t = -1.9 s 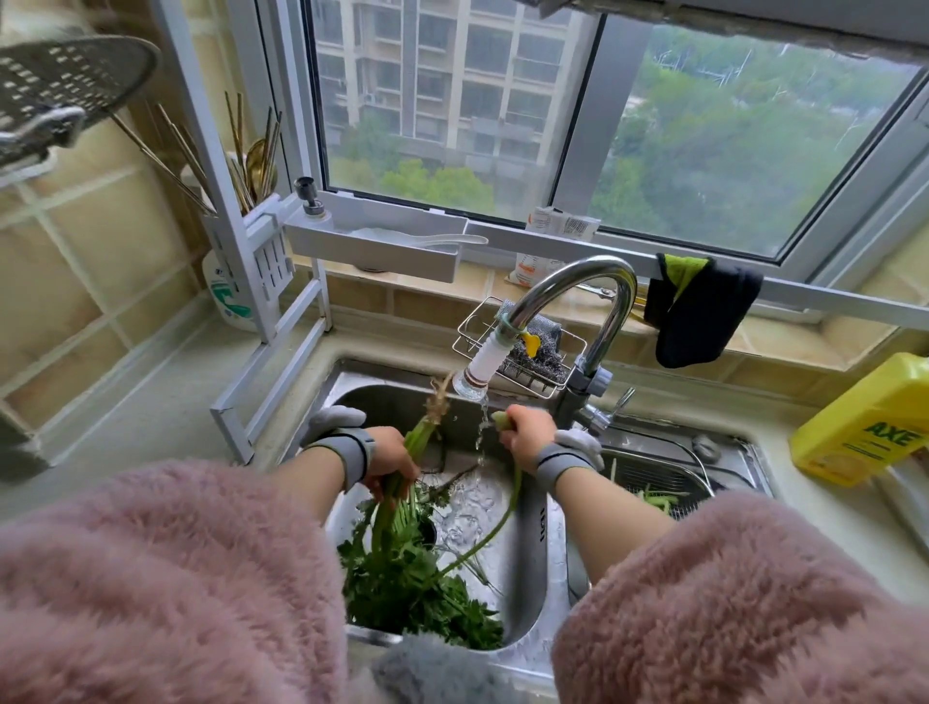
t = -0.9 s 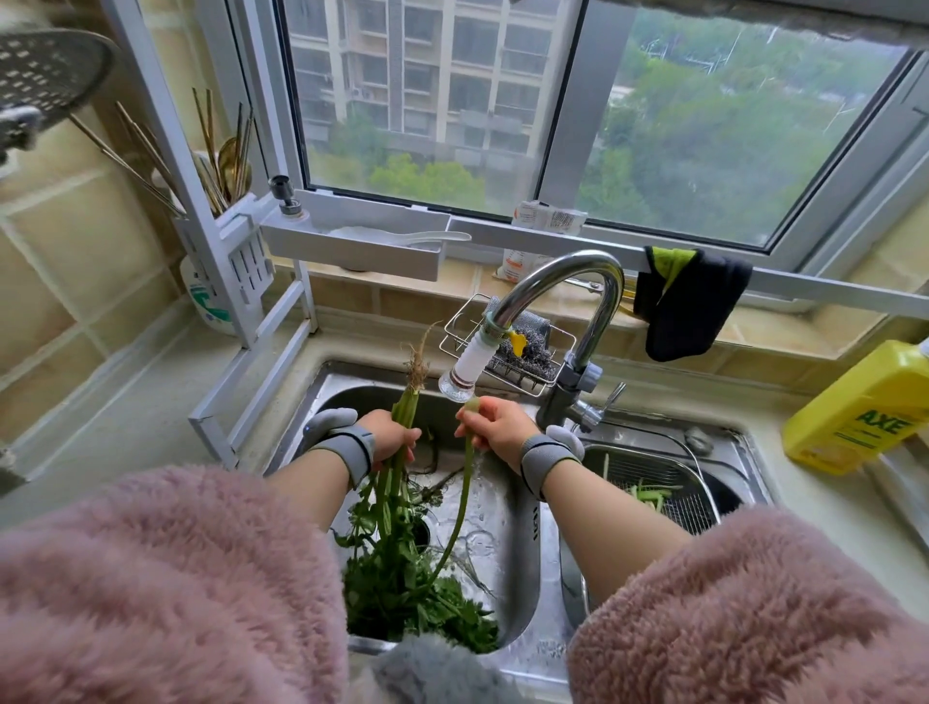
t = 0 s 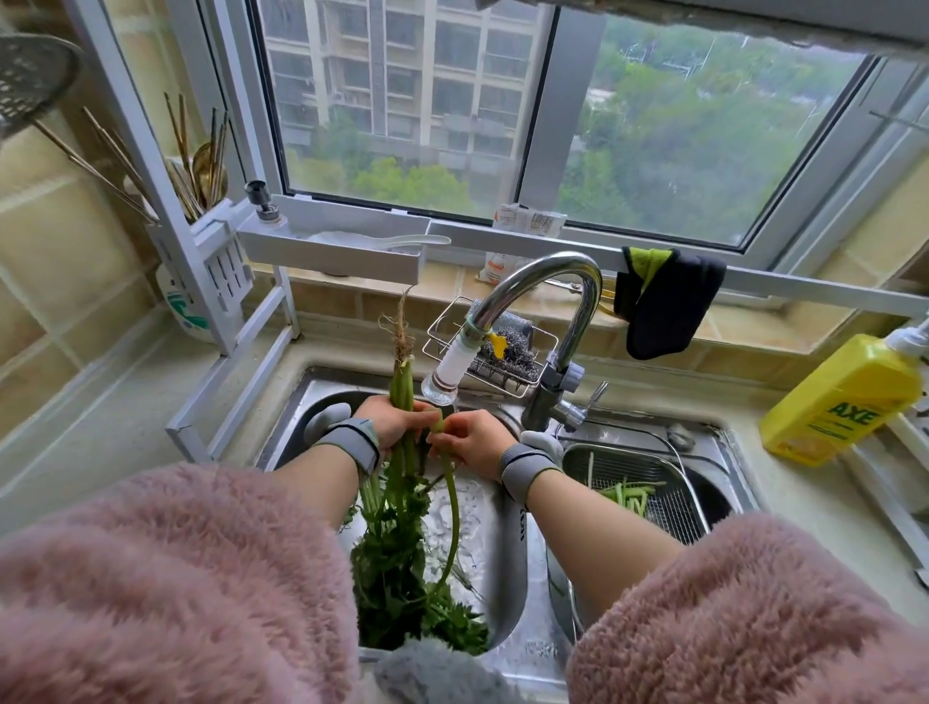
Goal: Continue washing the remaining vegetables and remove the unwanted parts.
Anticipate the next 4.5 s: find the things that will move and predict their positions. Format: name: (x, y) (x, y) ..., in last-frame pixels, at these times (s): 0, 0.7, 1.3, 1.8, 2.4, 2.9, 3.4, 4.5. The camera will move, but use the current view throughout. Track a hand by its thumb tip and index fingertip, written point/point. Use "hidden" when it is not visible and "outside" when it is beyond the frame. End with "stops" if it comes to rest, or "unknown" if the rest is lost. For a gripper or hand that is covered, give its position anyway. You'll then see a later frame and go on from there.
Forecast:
leafy celery bunch with root: (398, 501) (380, 464) (379, 504) (378, 506) (394, 534) (437, 534) (478, 527) (471, 520)
thin curved celery stalk: (456, 515) (437, 452) (456, 509) (441, 504) (479, 512) (482, 519) (509, 521) (507, 509)
left hand: (442, 419)/(435, 416) (404, 368)/(399, 374) (418, 418)/(410, 420) (407, 429)/(409, 427) (426, 469)/(413, 463) (438, 449)/(436, 450) (446, 435)/(451, 445) (456, 396)/(450, 419)
right hand: (431, 433)/(432, 442) (458, 482)/(460, 466) (442, 409)/(438, 420) (441, 410)/(439, 410) (426, 423)/(425, 435) (445, 441)/(443, 451) (482, 432)/(484, 444) (489, 428)/(489, 430)

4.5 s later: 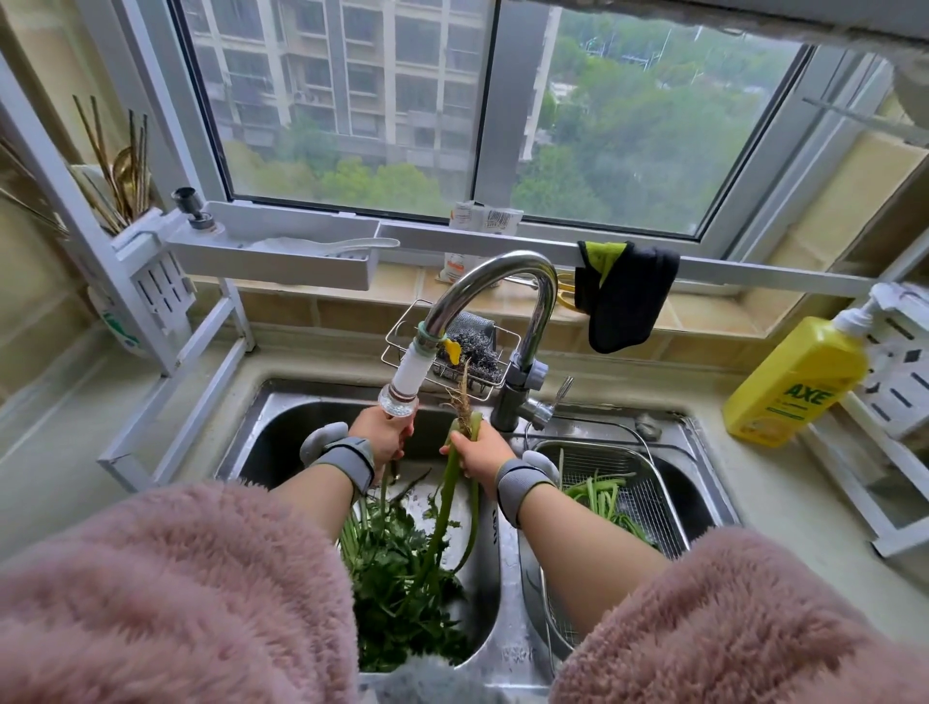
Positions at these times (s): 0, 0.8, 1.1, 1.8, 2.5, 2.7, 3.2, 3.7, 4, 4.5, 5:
leafy celery bunch with root: (438, 530) (434, 533) (431, 528) (411, 531) (395, 531) (388, 538) (396, 532) (399, 532) (400, 529) (382, 527) (358, 536)
thin curved celery stalk: (475, 515) (471, 518) (466, 513) (453, 510) (458, 511) (453, 521) (455, 514) (457, 515) (452, 519) (447, 520) (466, 525)
left hand: (416, 403)/(411, 428) (420, 440)/(412, 441) (414, 424)/(410, 411) (402, 425)/(417, 432) (403, 423)/(422, 441) (388, 413)/(408, 443) (394, 407)/(421, 433) (384, 410)/(416, 427) (377, 412)/(409, 442) (363, 401)/(396, 431) (364, 381)/(363, 429)
right hand: (453, 433)/(453, 436) (451, 433)/(447, 440) (445, 427)/(440, 436) (421, 429)/(422, 435) (427, 423)/(424, 437) (407, 450)/(413, 454) (405, 422)/(403, 426) (393, 446)/(401, 429) (383, 424)/(404, 428) (372, 449)/(381, 447) (416, 444)/(414, 442)

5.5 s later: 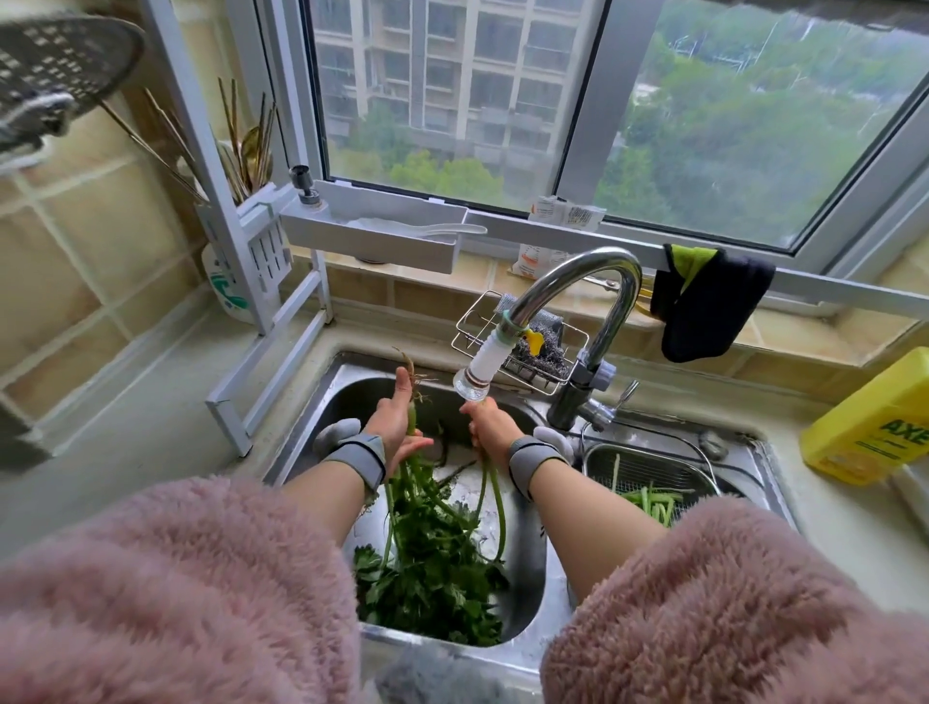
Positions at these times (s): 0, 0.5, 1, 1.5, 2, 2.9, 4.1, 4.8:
leafy celery bunch with root: (414, 511) (429, 513) (432, 525) (400, 520) (402, 513) (411, 509) stops
thin curved celery stalk: (501, 512) (520, 511) (514, 515) (512, 514) (499, 503) (487, 498) stops
left hand: (403, 368)/(402, 400) (433, 440)/(420, 419) (466, 447)/(453, 445) (446, 458)/(432, 461) (436, 445)/(421, 447) (442, 438)/(422, 435) (443, 446)/(420, 433) (441, 435)/(435, 441)
right hand: (466, 413)/(463, 416) (476, 412)/(485, 429) (449, 431)/(451, 428) (453, 437)/(461, 455) (470, 411)/(466, 422) (475, 409)/(474, 417) (472, 405)/(473, 425) (475, 402)/(480, 421)

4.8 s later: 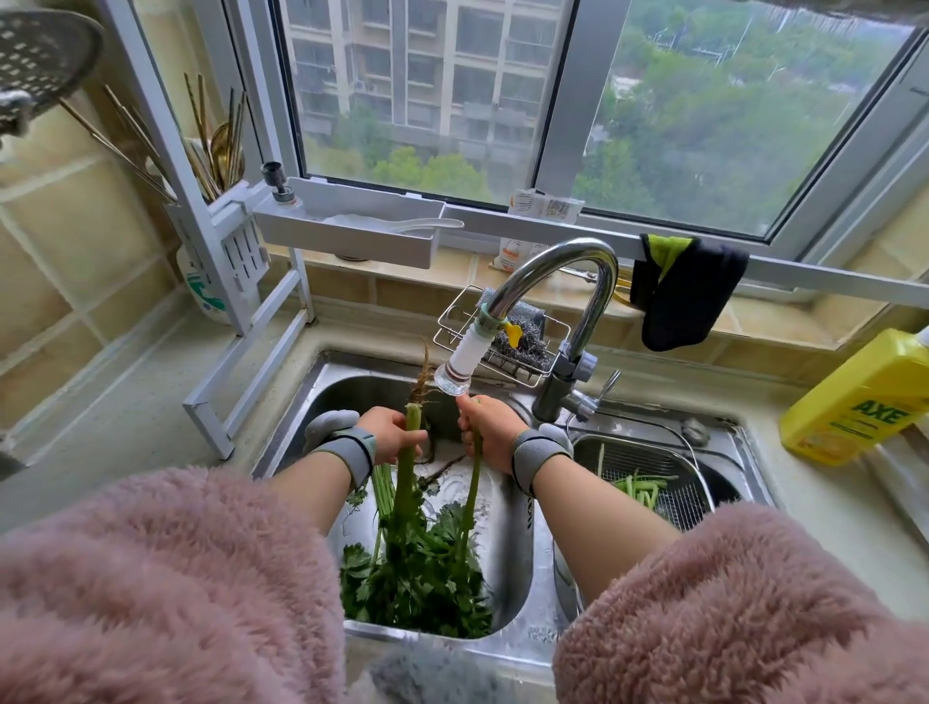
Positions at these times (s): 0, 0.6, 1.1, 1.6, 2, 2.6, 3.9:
thin curved celery stalk: (472, 494) (444, 452) (419, 449) (440, 450) (444, 455) (498, 501) (510, 503)
left hand: (425, 431)/(419, 437) (455, 455)/(449, 447) (429, 458)/(417, 452) (450, 453)/(442, 453) (457, 454)/(449, 454) (434, 438)/(438, 435) (423, 450)/(427, 450)
right hand: (457, 396)/(463, 415) (472, 367)/(442, 380) (463, 391)/(442, 407) (541, 425)/(546, 408) (452, 401)/(447, 409) (463, 390)/(465, 412) (443, 421)/(444, 427)

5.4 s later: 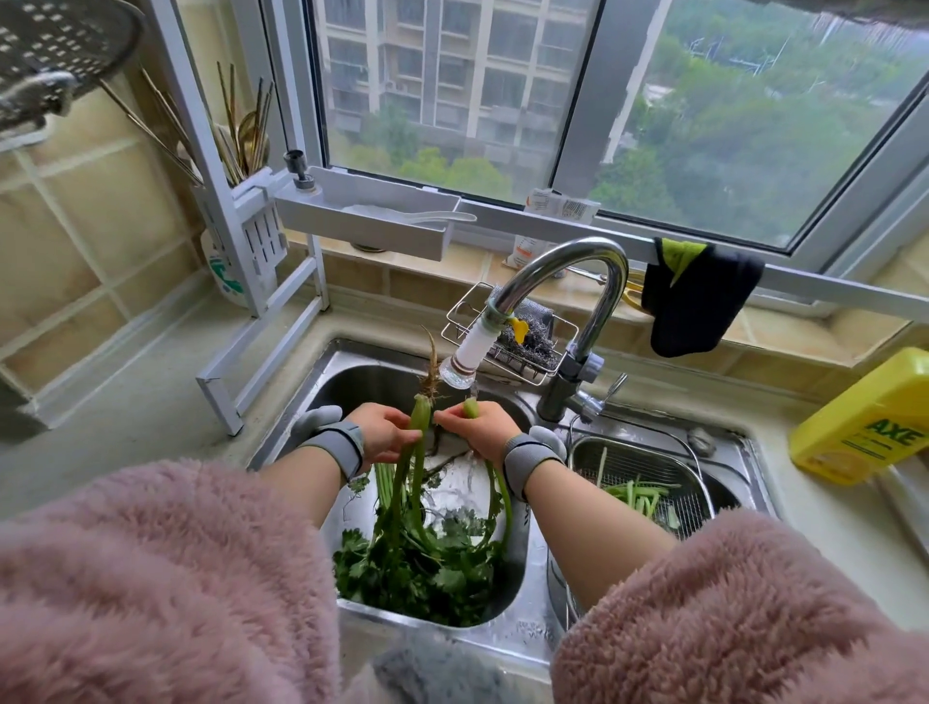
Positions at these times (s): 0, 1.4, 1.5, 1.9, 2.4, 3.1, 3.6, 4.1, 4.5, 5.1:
leafy celery bunch with root: (402, 501) (377, 513) (367, 505) (379, 498) (384, 491) (410, 479) (401, 430) (379, 407) (366, 408) (363, 396)
thick celery stalk: hidden (494, 495) (498, 494) (469, 470) (469, 463) (459, 460) (448, 406) (438, 361) (428, 350) (427, 333)
left hand: (418, 437)/(417, 429) (413, 440)/(415, 443) (396, 433)/(401, 438) (384, 421)/(396, 425) (407, 424)/(405, 419) (455, 399)/(448, 403) (410, 340)/(407, 347) (379, 298)/(380, 304) (362, 296)/(363, 299) (349, 280)/(343, 281)
right hand: (433, 414)/(433, 426) (475, 437)/(467, 438) (483, 431)/(472, 443) (468, 403)/(465, 413) (462, 393)/(452, 395) (450, 411)/(454, 419) (464, 429)/(461, 450) (470, 416)/(464, 435) (456, 389)/(449, 409) (469, 405)/(462, 420)

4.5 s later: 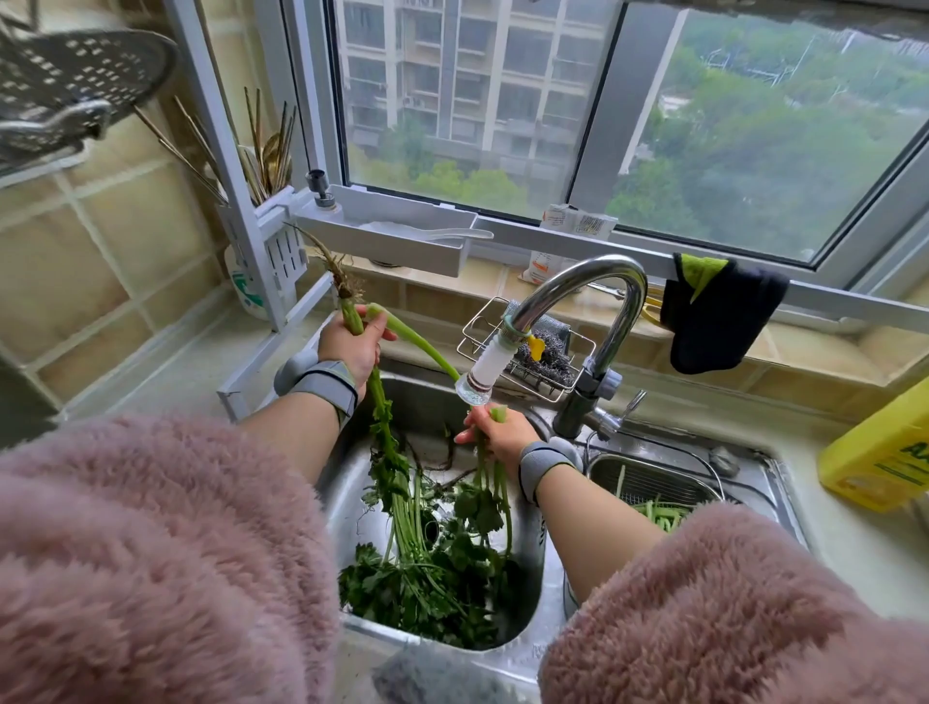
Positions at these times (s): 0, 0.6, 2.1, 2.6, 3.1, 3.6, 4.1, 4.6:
leafy celery bunch with root: (382, 424) (379, 412) (401, 482) (386, 494) (380, 507) (417, 511) (406, 517) (422, 518)
thin curved celery stalk: (505, 504) (520, 499) (511, 501) (506, 510) (514, 507) (524, 512) (510, 518) (504, 516)
thick celery stalk: (444, 366) (443, 349) (485, 466) (490, 486) (499, 492) (509, 501) (492, 507) (487, 503)
left hand: (380, 312)/(381, 315) (367, 296)/(362, 298) (455, 421)/(453, 413) (435, 429)/(435, 429) (431, 448)/(436, 446) (439, 446)/(424, 434) (455, 463)/(435, 453) (443, 457)/(440, 455)
right hand: (472, 405)/(465, 426) (485, 421)/(477, 436) (458, 413)/(456, 429) (472, 402)/(473, 438) (471, 404)/(472, 432) (462, 418)/(466, 441) (441, 431)/(444, 437) (438, 432)/(437, 432)

